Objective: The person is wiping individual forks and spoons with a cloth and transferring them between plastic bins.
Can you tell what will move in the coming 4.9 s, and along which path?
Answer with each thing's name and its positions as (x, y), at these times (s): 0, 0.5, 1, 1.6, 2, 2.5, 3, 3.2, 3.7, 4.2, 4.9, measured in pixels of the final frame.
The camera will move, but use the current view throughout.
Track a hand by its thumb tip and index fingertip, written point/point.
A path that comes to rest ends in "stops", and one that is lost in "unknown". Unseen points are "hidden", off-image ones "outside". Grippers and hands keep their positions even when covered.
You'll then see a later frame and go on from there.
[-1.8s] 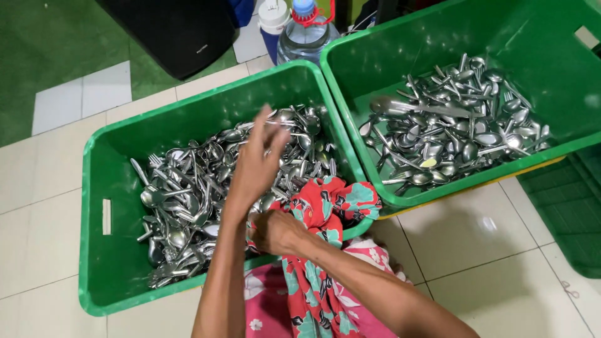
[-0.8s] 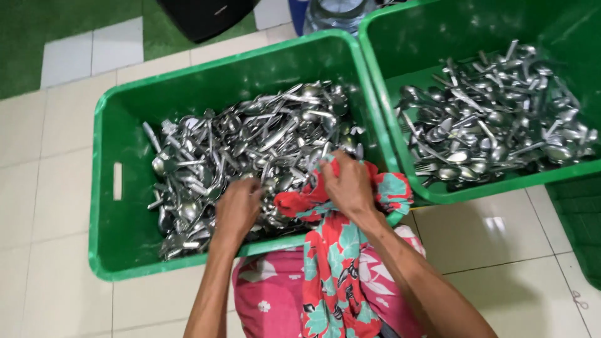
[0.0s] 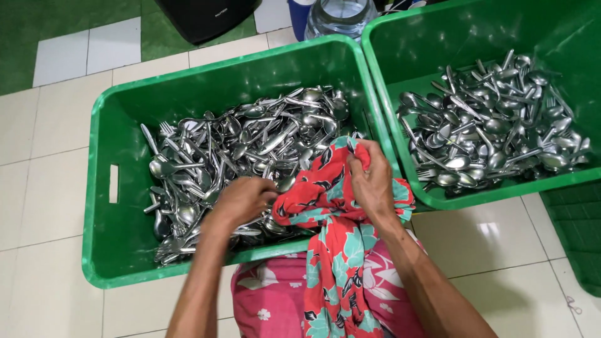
red and teal floral cloth: (336, 221) (341, 240) (338, 232) (339, 238) (340, 238) (338, 232) (339, 245) (340, 247) (334, 234) (335, 234) (334, 245)
steel spoon: (280, 186) (294, 177) (300, 171) (285, 160) (294, 177) (296, 153) (284, 176) (276, 168) (246, 172) (285, 180) (276, 151)
left hand: (270, 198)/(274, 198) (284, 200)/(292, 203) (280, 192)/(290, 199) (275, 191)/(285, 191) (285, 199)/(292, 197) (295, 191)/(308, 192) (286, 150)/(284, 140) (268, 130)/(284, 137) (215, 182)/(225, 176) (260, 203)/(268, 192) (274, 161)/(293, 160)
right hand: (351, 162)/(350, 140) (304, 163)/(303, 138) (330, 140)/(333, 128) (311, 160)/(308, 144) (307, 157)/(307, 150) (322, 131)/(315, 146) (282, 186)/(297, 201) (286, 197)/(303, 208) (308, 154)/(308, 159) (320, 146)/(316, 136) (283, 192)/(280, 189)

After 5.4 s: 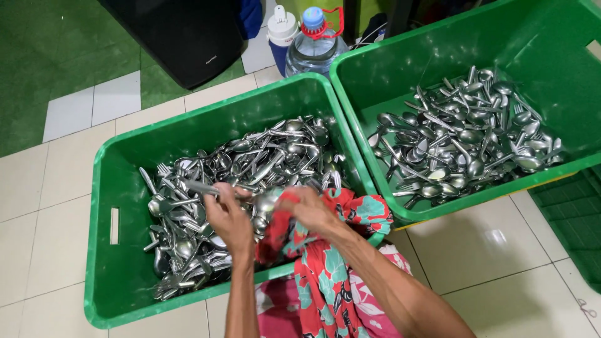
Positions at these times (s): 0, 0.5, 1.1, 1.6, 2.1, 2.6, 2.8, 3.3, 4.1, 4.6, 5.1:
steel spoon: (235, 195) (270, 192) (285, 196) (263, 192) (224, 176) (282, 193) (268, 195) (292, 192) (265, 193) (259, 193) (249, 196)
left hand: (226, 186)/(235, 187) (269, 221)/(278, 224) (295, 235)/(285, 220) (238, 167)/(259, 163) (237, 185)/(250, 190) (281, 200)/(288, 206) (274, 210)/(278, 200) (291, 209)/(303, 211) (254, 176)/(266, 172) (238, 177)/(259, 171) (224, 176)/(235, 176)
right hand: (282, 202)/(280, 206) (300, 163)/(300, 159) (281, 198)/(286, 197) (277, 214)/(290, 223) (293, 190)/(297, 196) (298, 164)/(299, 149) (279, 191)/(277, 184) (304, 161)/(298, 161) (266, 208)/(283, 221) (272, 192)/(267, 166) (277, 218)/(270, 205)

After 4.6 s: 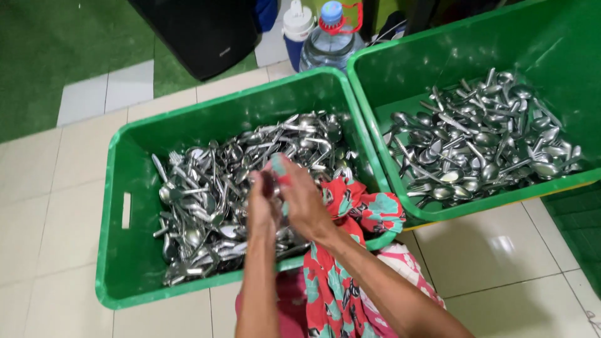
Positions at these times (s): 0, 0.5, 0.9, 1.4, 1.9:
steel spoon: (270, 188) (260, 191) (261, 194) (264, 191) (291, 185)
left hand: (250, 171)/(270, 166) (236, 170)/(246, 170) (246, 184)/(250, 190) (275, 185)/(291, 190) (284, 201)/(284, 182)
right hand: (285, 187)/(280, 161) (286, 214)/(280, 200) (278, 198)/(280, 171) (283, 216)/(283, 208) (303, 177)/(304, 168)

